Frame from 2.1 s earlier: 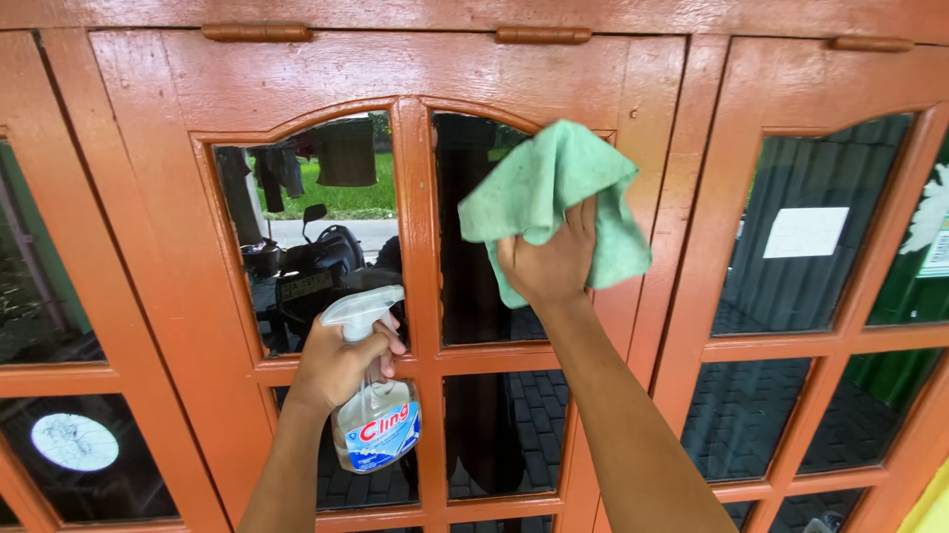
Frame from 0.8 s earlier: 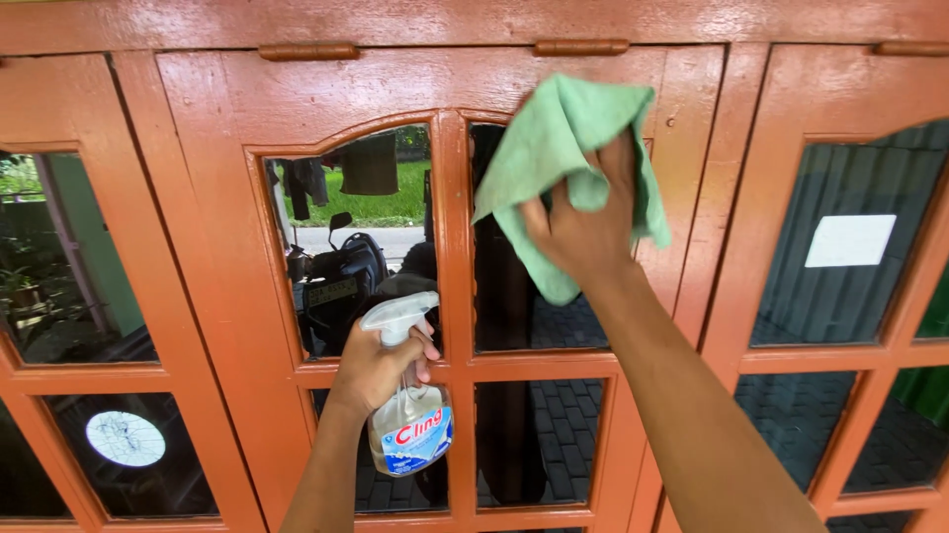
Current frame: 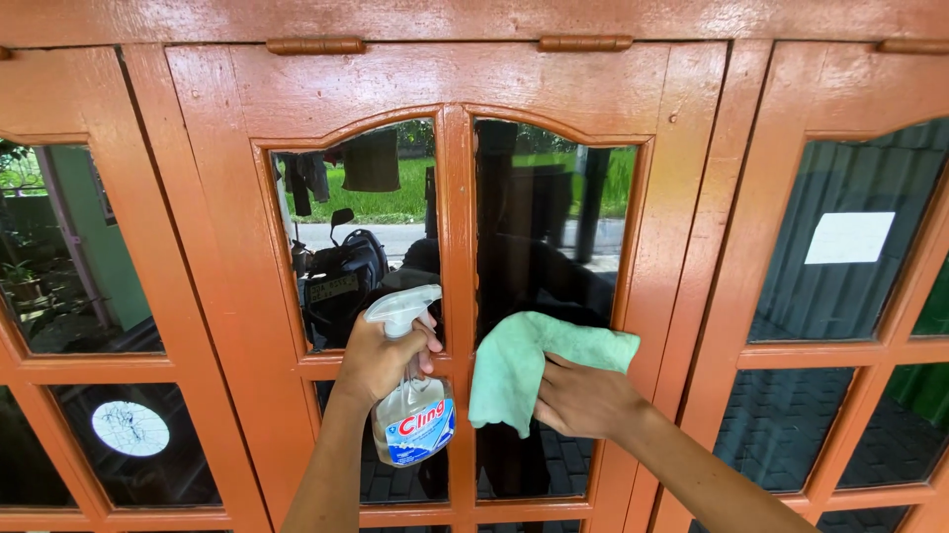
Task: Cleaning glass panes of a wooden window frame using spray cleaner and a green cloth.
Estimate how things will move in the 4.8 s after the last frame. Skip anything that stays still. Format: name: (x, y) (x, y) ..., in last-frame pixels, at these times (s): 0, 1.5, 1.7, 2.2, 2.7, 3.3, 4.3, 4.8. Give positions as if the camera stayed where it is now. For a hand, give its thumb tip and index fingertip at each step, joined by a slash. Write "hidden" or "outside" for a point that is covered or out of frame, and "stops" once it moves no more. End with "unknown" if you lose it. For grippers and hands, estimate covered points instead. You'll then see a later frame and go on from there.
clear Cling spray bottle: (411, 394) (450, 369) (422, 430) (392, 393) (385, 379) (384, 383) (394, 380) (392, 385)
light green cloth: (537, 361) (514, 384) (540, 404) (507, 131) (502, 174) (510, 307) (492, 158) (495, 320)
left hand: (419, 337)/(433, 331) (505, 269)/(479, 236) (468, 330)/(457, 295) (401, 324)/(417, 310) (408, 318)/(423, 295) (408, 325)/(427, 307) (409, 310)/(419, 308) (402, 317)/(413, 309)
right hand: (525, 404)/(520, 365) (501, 426)/(503, 400) (513, 424)/(510, 400) (463, 155)/(479, 88) (459, 200)/(464, 165) (481, 340)/(476, 308) (439, 184)/(452, 136) (466, 349)/(463, 308)

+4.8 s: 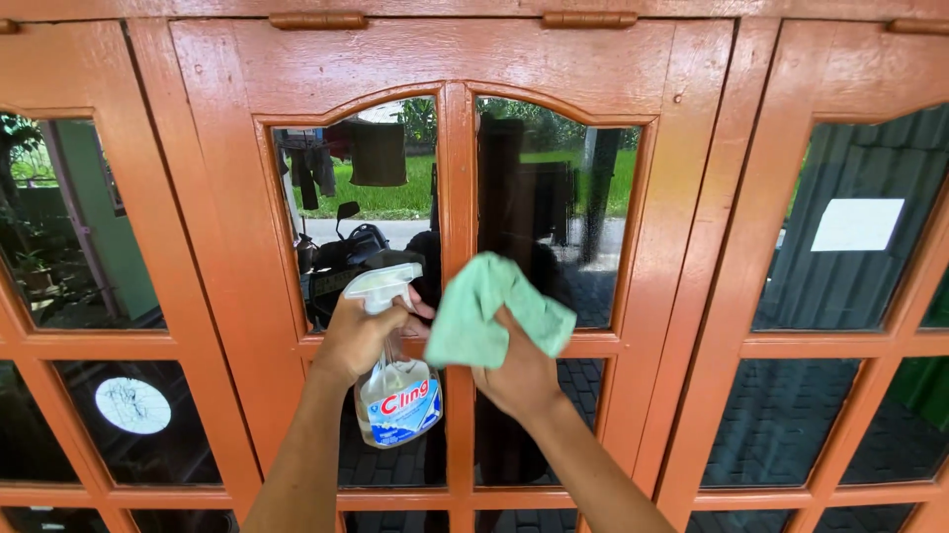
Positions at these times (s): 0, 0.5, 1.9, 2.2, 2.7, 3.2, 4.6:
light green cloth: (495, 311) (612, 141) (603, 133) (603, 166) (578, 270) (601, 290) (508, 92)
right hand: (467, 339)/(465, 299) (533, 182)/(550, 126) (565, 147)/(573, 111) (551, 186)/(580, 131) (541, 295)/(567, 250) (576, 306)/(579, 277) (458, 128)/(464, 91)

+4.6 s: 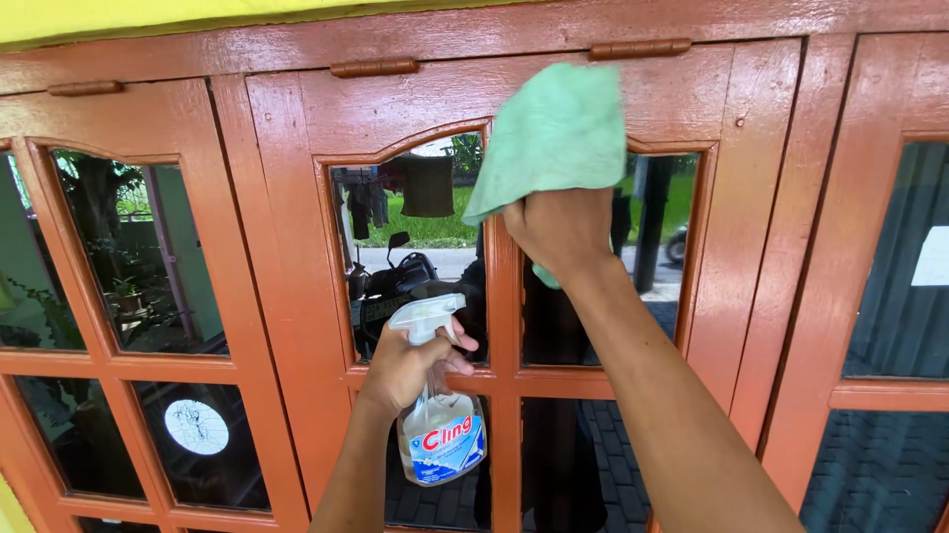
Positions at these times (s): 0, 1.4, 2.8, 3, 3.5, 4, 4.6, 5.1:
light green cloth: (556, 148) (538, 227) (577, 339) (594, 403) (640, 176) (645, 269) (656, 353) (579, 233)
right hand: (507, 181)/(514, 148) (500, 235)/(523, 171) (559, 376)/(541, 339) (581, 421)/(561, 390) (599, 200)/(625, 140) (584, 279)/(634, 227) (612, 351)/(661, 301) (524, 252)/(540, 207)

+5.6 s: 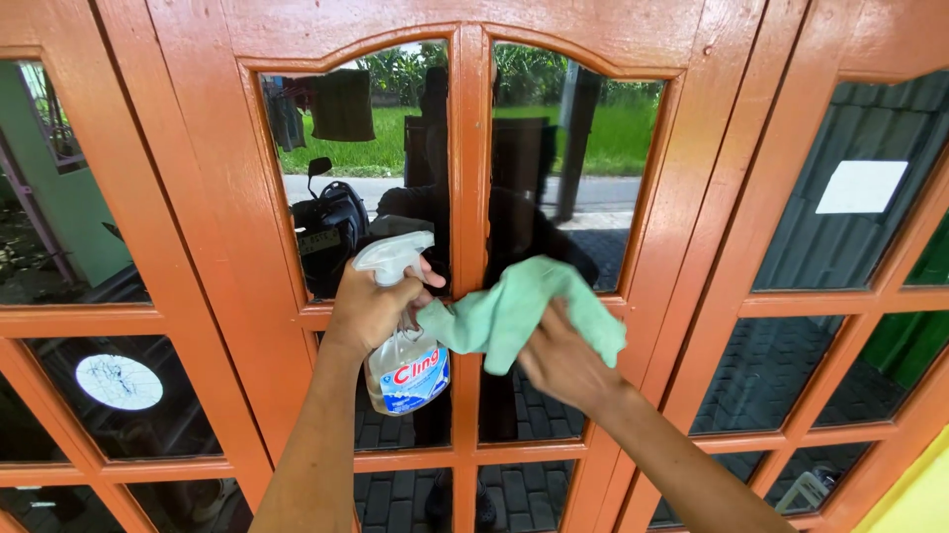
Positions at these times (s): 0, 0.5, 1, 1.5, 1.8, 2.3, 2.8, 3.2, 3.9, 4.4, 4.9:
light green cloth: (528, 309) (499, 79) (498, 216) (515, 248) (499, 126) (504, 150) (501, 181) (505, 241) (584, 59) (546, 170) (554, 284)
left hand: (417, 271)/(428, 270) (417, 276)/(427, 272) (414, 286)/(425, 274) (415, 290)/(426, 278) (413, 285)/(425, 281) (414, 292)/(424, 269) (413, 286)/(425, 278) (412, 290)/(423, 278) (414, 281)/(425, 279) stops
right hand: (511, 351)/(507, 320) (447, 122)/(460, 77) (463, 250)/(467, 219) (480, 253)/(491, 214) (461, 154)/(477, 98) (463, 174)/(481, 113) (458, 205)/(488, 137) (468, 265)/(491, 213) (515, 104)/(533, 44) (509, 212)/(519, 174) (531, 331)/(540, 292)

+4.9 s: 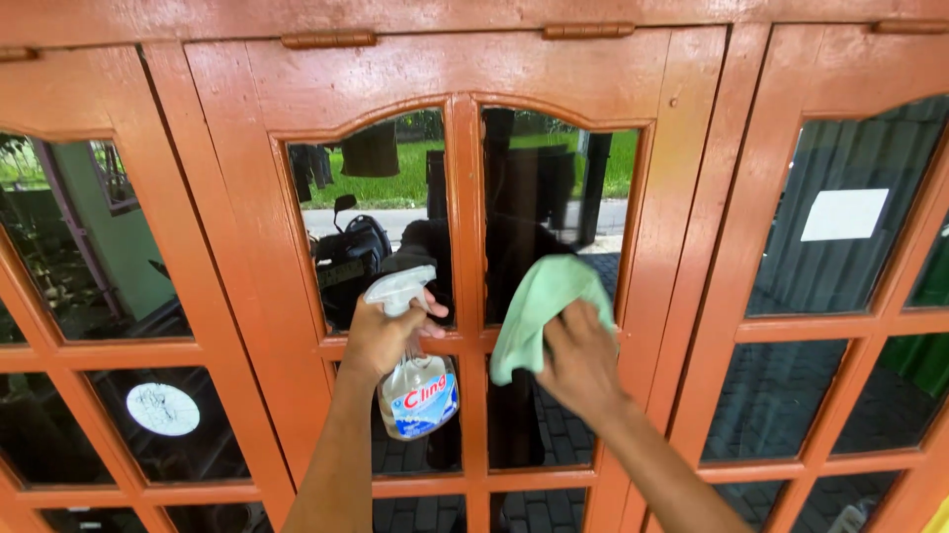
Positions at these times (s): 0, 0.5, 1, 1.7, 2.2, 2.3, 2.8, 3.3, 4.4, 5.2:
light green cloth: (549, 308) (615, 146) (590, 286) (632, 204) (496, 188) (509, 184) (485, 169) (503, 322) (519, 316) (513, 180)
right hand: (529, 352)/(536, 316) (557, 168)/(571, 129) (577, 284)/(572, 273) (558, 211)/(566, 179) (432, 193)/(442, 167) (458, 191)/(466, 164) (446, 194)/(457, 155) (487, 357)/(483, 339) (500, 350)/(511, 304) (496, 208)/(517, 153)

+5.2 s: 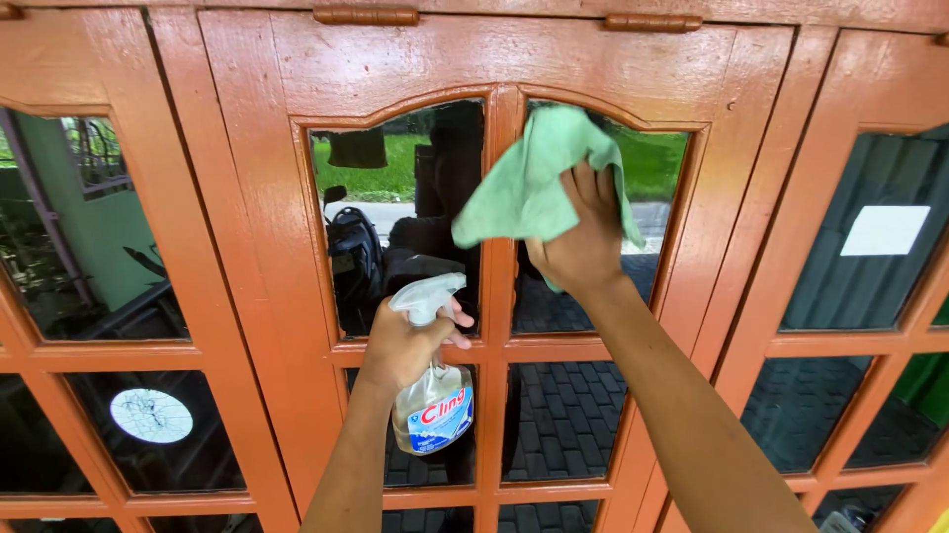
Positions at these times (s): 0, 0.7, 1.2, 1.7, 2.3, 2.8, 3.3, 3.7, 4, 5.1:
light green cloth: (546, 181) (631, 219) (632, 157) (593, 318) (634, 138) (627, 276) (635, 189) (510, 170) (575, 193) (619, 193)
right hand: (526, 210)/(551, 153) (597, 245)/(623, 183) (578, 184)/(590, 127) (571, 349)/(573, 318) (571, 158)/(589, 121) (582, 280)/(593, 247) (576, 173)/(578, 150) (454, 170)/(470, 136) (506, 169)/(524, 136) (559, 225)/(579, 183)

